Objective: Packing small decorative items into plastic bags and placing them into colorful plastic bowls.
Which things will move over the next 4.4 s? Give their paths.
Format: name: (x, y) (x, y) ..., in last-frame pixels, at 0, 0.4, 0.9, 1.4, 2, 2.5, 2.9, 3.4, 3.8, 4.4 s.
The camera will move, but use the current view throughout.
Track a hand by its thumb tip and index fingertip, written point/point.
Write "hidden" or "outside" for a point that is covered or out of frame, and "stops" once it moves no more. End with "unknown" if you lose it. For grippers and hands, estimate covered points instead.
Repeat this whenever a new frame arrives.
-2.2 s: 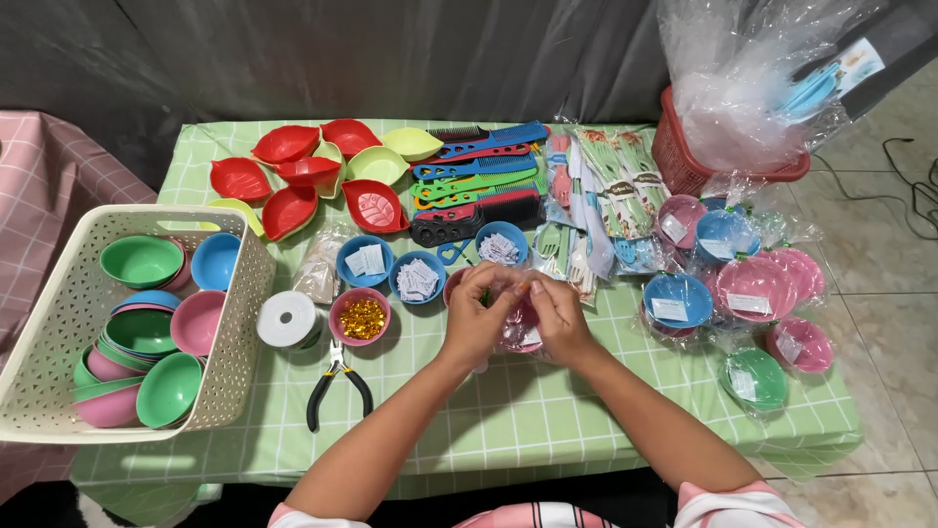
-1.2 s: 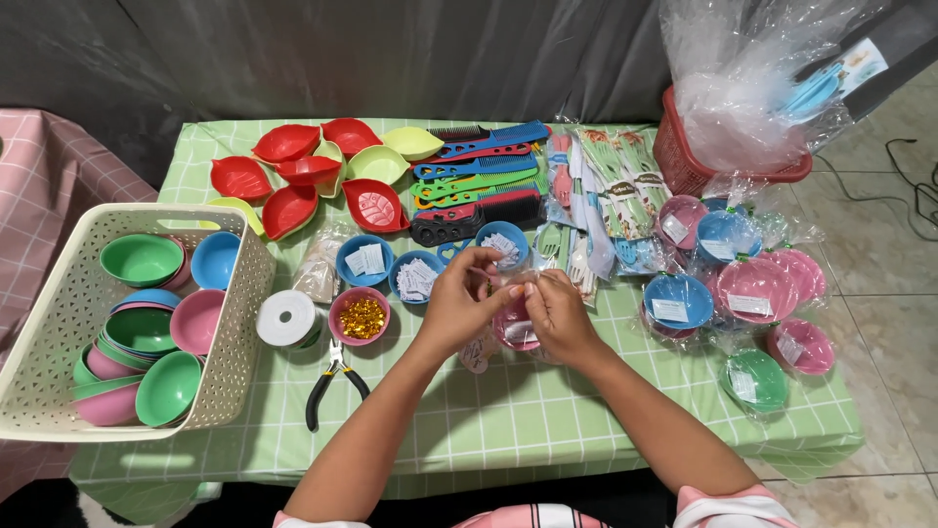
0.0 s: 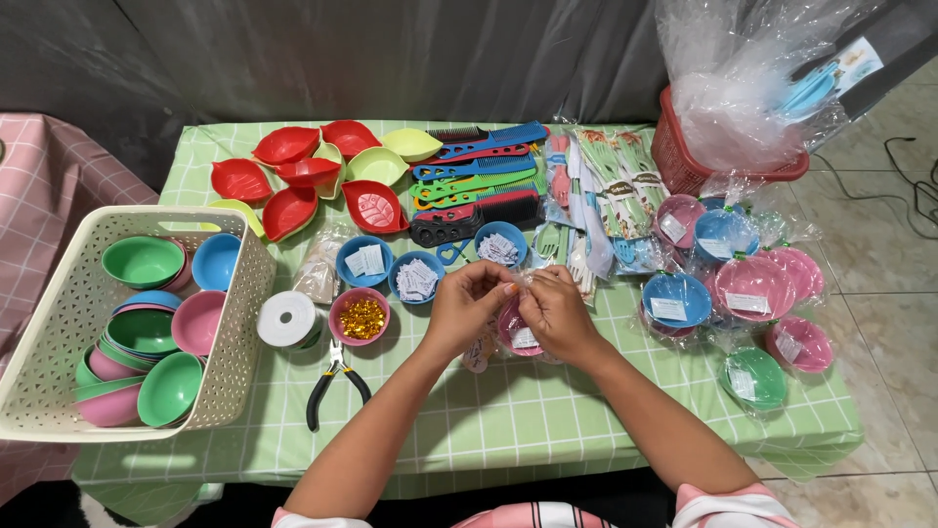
pink bowl with label in clear bag: (519, 327) (516, 329) (518, 334) (521, 338) (551, 303) (550, 305) (548, 310) (537, 310) (521, 328) (530, 330)
green metallic twist tie: hidden hidden hidden hidden hidden hidden hidden hidden (501, 284) (520, 295)
left hand: (515, 285)/(513, 279) (525, 299)/(499, 269) (514, 288)/(516, 286) (518, 282)/(520, 282) (475, 299)/(471, 292) (467, 292)/(470, 288) (465, 285)/(467, 286) (461, 283)/(466, 276) (501, 288)/(515, 281) (517, 303)/(523, 289)
right hand: (522, 289)/(517, 300) (518, 292)/(516, 305) (510, 303)/(513, 307) (516, 302)/(511, 316) (560, 262)/(537, 272) (558, 265)/(536, 277) (551, 270)/(528, 271) (541, 269)/(526, 284) (512, 291)/(504, 283) (514, 293)/(523, 269)

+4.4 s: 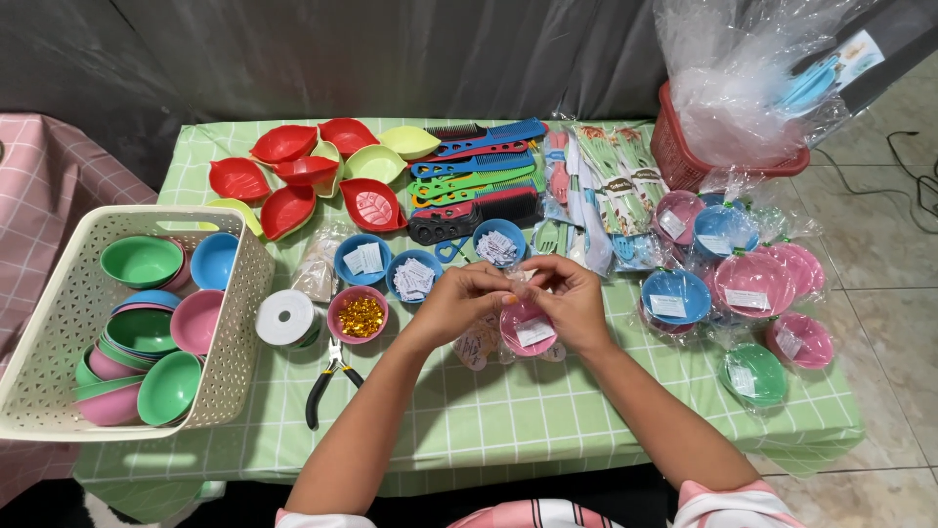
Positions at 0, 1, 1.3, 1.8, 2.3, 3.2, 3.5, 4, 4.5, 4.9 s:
pink bowl with label in clear bag: (528, 326) (528, 314) (523, 305) (517, 324) (516, 325) (519, 311) (532, 321) (524, 314) (516, 326) (512, 310)
green metallic twist tie: (517, 290) (522, 282) (510, 278) (518, 299) (520, 291) (524, 283) (526, 280) (530, 275) (525, 279) (518, 277)
left hand: (514, 299)/(520, 285) (516, 284)/(513, 276) (513, 279)/(512, 277) (521, 298)/(521, 293) (513, 291)/(515, 286) (517, 287)/(512, 287) (536, 292)/(535, 296) (531, 284)/(527, 274) (521, 288)/(524, 283) (503, 279)/(506, 273)
right hand: (511, 289)/(520, 265) (531, 285)/(534, 250) (521, 286)/(520, 273) (518, 312)/(514, 284) (517, 293)/(525, 288) (533, 272)/(536, 284) (531, 277)/(544, 270) (526, 279)/(537, 265) (521, 279)/(529, 280) (523, 274)/(543, 273)

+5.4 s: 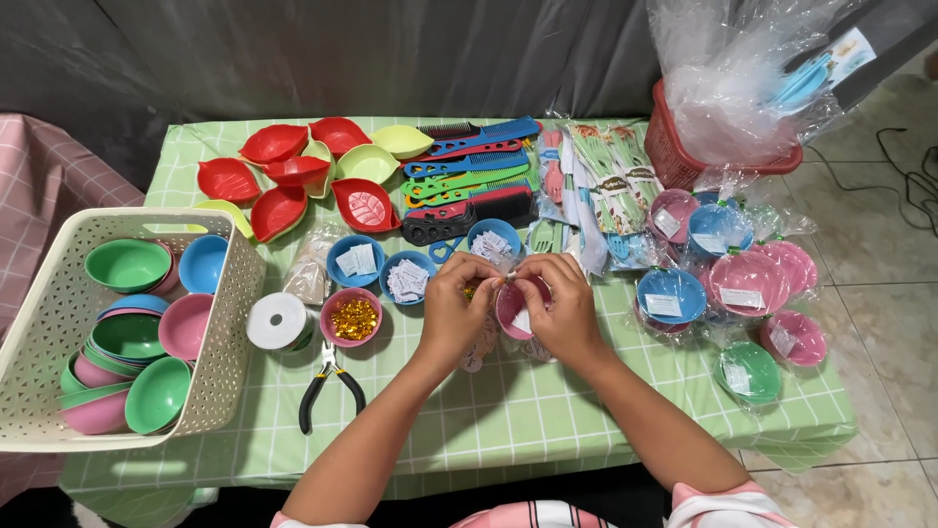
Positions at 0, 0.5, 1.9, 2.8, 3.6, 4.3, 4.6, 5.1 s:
pink bowl with label in clear bag: (516, 308) (525, 317) (683, 365) stops
clear plastic bag: hidden hidden hidden (770, 90) (545, 293) (539, 339) (582, 331) (571, 324)
left hand: (498, 277)/(500, 276) (507, 277)/(510, 284) (483, 281)/(473, 265) (481, 279)/(470, 263) (513, 348)/(491, 226) (514, 296)/(501, 317) (468, 287)/(462, 274) (190, 336)/(166, 334)
right hand: (517, 277)/(519, 280) (530, 274)/(531, 277) (661, 399)/(663, 351) (792, 95)/(773, 72) (576, 270)/(564, 273) (537, 278)/(539, 283) (568, 251)/(564, 256) (589, 246)/(589, 247)

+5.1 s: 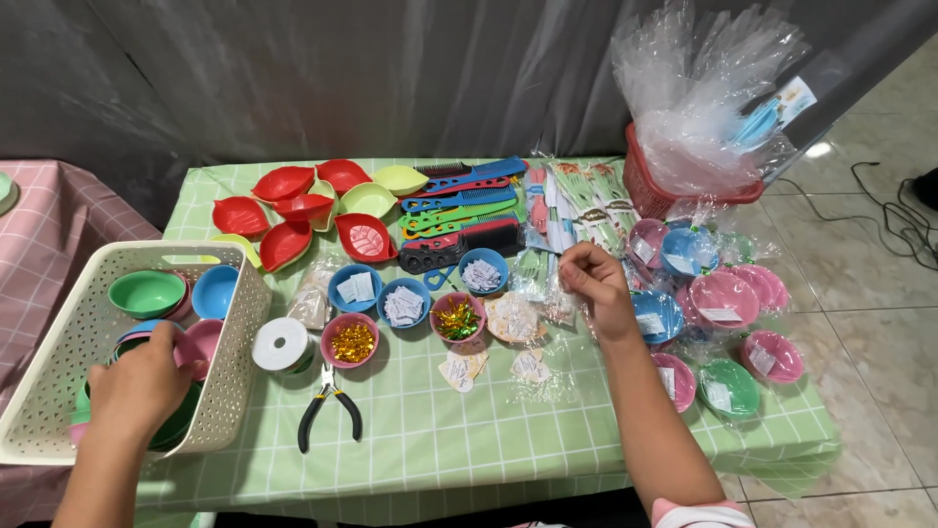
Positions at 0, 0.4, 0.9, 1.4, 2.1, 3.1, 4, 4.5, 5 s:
small pink plastic bowl: (199, 346) (194, 353) (445, 271) (498, 275) (503, 274) (506, 281) (502, 282) (502, 282) (485, 303)
clear plastic bag: (551, 340) (546, 334) (518, 357) (521, 337) (521, 338) (518, 337) (516, 337) (518, 338) (501, 351)
small white paper label: hidden hidden hidden hidden hidden hidden (357, 272) (366, 261) (479, 274)
left hand: (197, 360)/(175, 358) (143, 352)/(155, 345) (411, 267)/(412, 271) (472, 266)/(465, 289) (483, 278)/(484, 251) (360, 284)/(357, 273) (349, 270)/(355, 262) (356, 260)/(365, 249) (467, 282)/(470, 284)
right hand: (565, 268)/(565, 269) (552, 269)/(554, 271) (529, 309)/(531, 306) (521, 292)/(523, 287) (520, 281)/(519, 250) (527, 274)/(519, 240) (522, 280)/(511, 247) (523, 280)/(513, 250) (502, 300)/(488, 272)

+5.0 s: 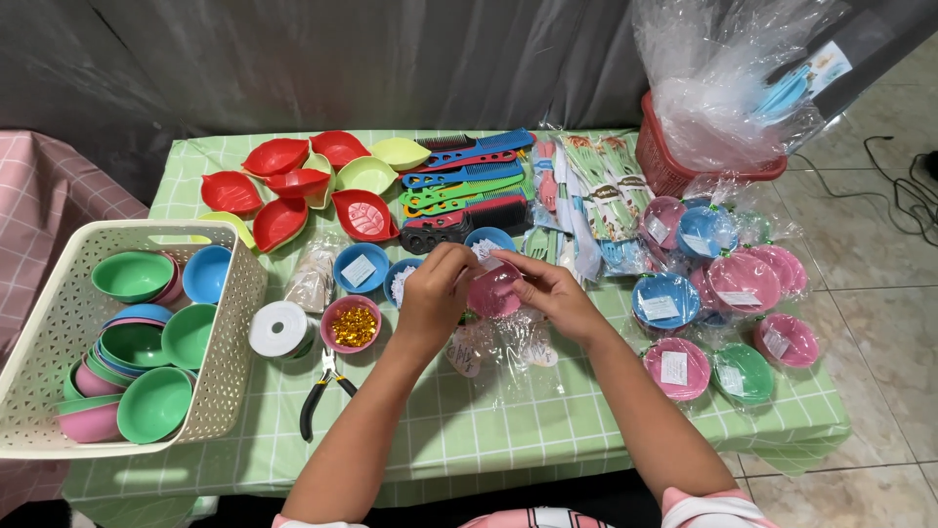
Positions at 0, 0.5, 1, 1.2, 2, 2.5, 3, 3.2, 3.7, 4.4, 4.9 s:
small pink plastic bowl: (495, 289) (495, 284) (507, 273) (512, 274) (522, 332) (483, 344) (492, 302) (489, 300) (481, 315) (485, 299) (497, 304)
clear plastic bag: (510, 337) (501, 335) (513, 322) (517, 322) (524, 332) (489, 316) (510, 288) (507, 287) (485, 297) (485, 284) (496, 291)
small white paper label: (487, 257) (498, 273) (504, 267) (508, 269) (517, 338) (478, 341) (480, 334) (481, 331) (482, 323) (485, 307) (499, 314)
left hand: (474, 266)/(478, 268) (481, 273)/(492, 275) (485, 264)/(490, 246) (489, 260)/(492, 242) (499, 267)/(492, 275) (478, 254)/(477, 257) (518, 308)/(501, 272) (531, 312)/(497, 256) (488, 266)/(478, 243) (501, 275)/(486, 247) (505, 275)/(498, 262)
right hand: (511, 284)/(497, 254) (508, 278)/(495, 247) (529, 261)/(521, 235) (534, 263)/(527, 242) (539, 263)/(529, 285) (504, 294)/(510, 299) (525, 281)/(536, 273) (573, 261)/(577, 222) (501, 320)/(497, 251) (506, 301)/(495, 258) (515, 273)/(502, 280)

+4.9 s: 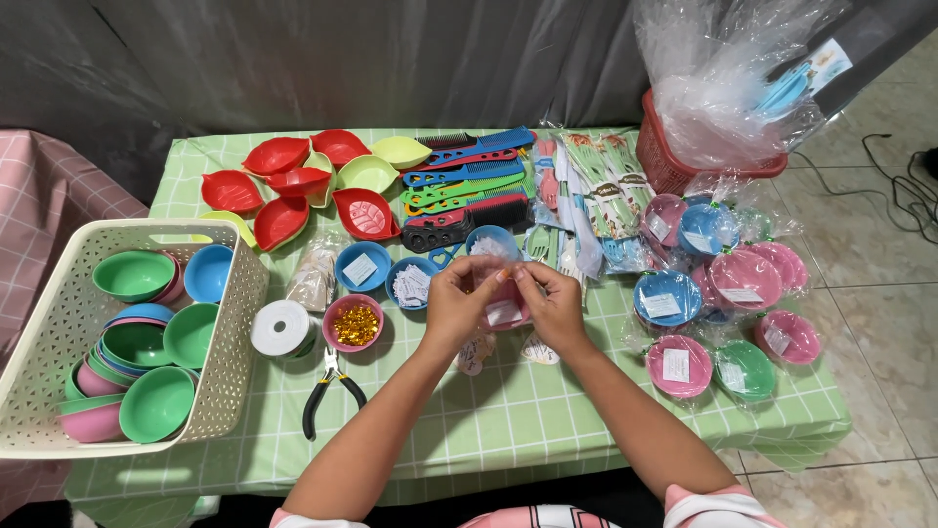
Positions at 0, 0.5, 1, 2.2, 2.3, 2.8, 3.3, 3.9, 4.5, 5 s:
small pink plastic bowl: (500, 302) (501, 315) (492, 326) (509, 311) (511, 311) (514, 310) (508, 308) (512, 305) (500, 316) (502, 316)
clear plastic bag: (498, 289) (501, 299) (492, 311) (510, 298) (511, 298) (514, 297) (509, 295) (513, 293) (500, 302) (503, 301)
left hand: (508, 273)/(501, 260) (505, 275)/(498, 267) (498, 269)/(479, 253) (506, 277)/(505, 270) (507, 279)/(506, 271) (510, 276)/(496, 261) (502, 276)/(489, 255) (510, 281)/(505, 270) (493, 277)/(492, 275) (500, 276)/(502, 269)
right hand: (517, 271)/(505, 278) (518, 273)/(496, 282) (500, 295)/(506, 309) (522, 272)/(514, 284) (519, 274)/(516, 286) (532, 272)/(520, 281) (523, 271)/(508, 272) (525, 268)/(512, 271) (505, 281)/(509, 293) (503, 284)/(501, 290)

